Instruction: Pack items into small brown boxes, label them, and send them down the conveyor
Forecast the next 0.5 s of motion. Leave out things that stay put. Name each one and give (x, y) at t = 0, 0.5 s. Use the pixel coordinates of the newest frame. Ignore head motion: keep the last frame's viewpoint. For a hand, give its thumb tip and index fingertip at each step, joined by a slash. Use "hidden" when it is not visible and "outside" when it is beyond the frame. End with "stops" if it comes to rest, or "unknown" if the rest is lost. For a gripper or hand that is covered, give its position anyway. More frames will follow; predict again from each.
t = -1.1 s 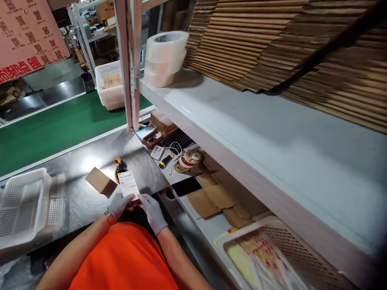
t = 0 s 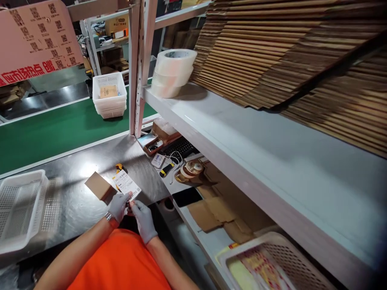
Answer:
white shipping label: (126, 184) (135, 194)
left hand: (134, 192)/(131, 198) (132, 201)/(133, 201)
right hand: (129, 201)/(128, 206) (137, 201)/(134, 208)

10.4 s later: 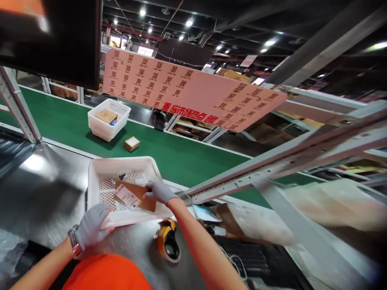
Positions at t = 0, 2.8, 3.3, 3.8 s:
white plastic basket: (124, 192) hidden (83, 175) (83, 175)
flat brown cardboard box blank: (136, 196) hidden hidden (123, 237)
white shipping label: (128, 197) hidden hidden (61, 180)

